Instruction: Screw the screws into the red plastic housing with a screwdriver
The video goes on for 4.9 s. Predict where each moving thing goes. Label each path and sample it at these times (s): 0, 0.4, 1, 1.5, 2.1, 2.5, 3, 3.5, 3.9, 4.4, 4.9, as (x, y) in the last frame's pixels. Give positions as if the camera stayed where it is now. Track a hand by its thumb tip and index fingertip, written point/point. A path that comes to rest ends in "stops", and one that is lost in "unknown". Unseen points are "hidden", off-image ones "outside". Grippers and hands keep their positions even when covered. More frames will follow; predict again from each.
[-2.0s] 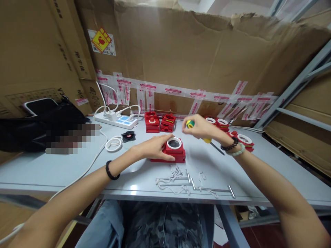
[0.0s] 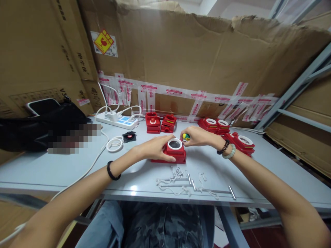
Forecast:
red plastic housing with white rings: (170, 154) (170, 153) (170, 154) (169, 154) (169, 153) (169, 151) (173, 159) (172, 154) (167, 142) (169, 147) (170, 151)
green and yellow screwdriver: (187, 138) (185, 138) (184, 138) (189, 131) (188, 171) (202, 139) (199, 131) (198, 131) (201, 125) (195, 128) (194, 133)
left hand: (175, 161)/(177, 143) (174, 162)/(175, 145) (172, 163)/(176, 144) (172, 162)/(176, 141) (172, 162)/(175, 142) (179, 151)/(173, 133) (174, 158)/(182, 139) (169, 164)/(180, 136) (170, 139)/(165, 125) (173, 154)/(176, 138) (173, 158)/(177, 141)
right hand: (184, 144)/(184, 142) (183, 146)/(186, 143) (183, 146)/(185, 142) (188, 141)/(188, 139) (186, 178)/(186, 174) (189, 141)/(188, 141) (186, 131)/(186, 132) (186, 131)/(186, 132) (188, 124)/(191, 127) (202, 104)/(201, 117) (200, 107)/(200, 120)

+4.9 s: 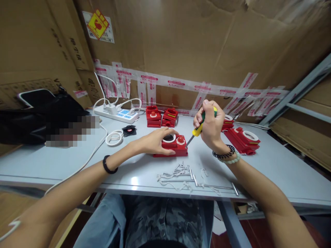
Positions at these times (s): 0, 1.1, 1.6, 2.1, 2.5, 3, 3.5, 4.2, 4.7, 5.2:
right hand: (207, 97)/(205, 113) (195, 111)/(209, 121) (189, 119)/(191, 112) (193, 122)/(192, 118) (202, 126)/(191, 121) (192, 120)/(194, 117) (195, 122)/(198, 122) (191, 123)/(195, 119) stops

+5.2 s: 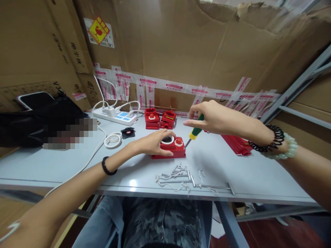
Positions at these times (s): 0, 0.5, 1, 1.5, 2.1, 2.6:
green and yellow screwdriver: (195, 132) (195, 129) (194, 129) (192, 128) (210, 127) (203, 152)
right hand: (188, 125)/(193, 122) (192, 124)/(191, 117) (193, 127)/(189, 116) (188, 126)/(192, 119) (193, 112)/(192, 110) (183, 144)/(188, 150)

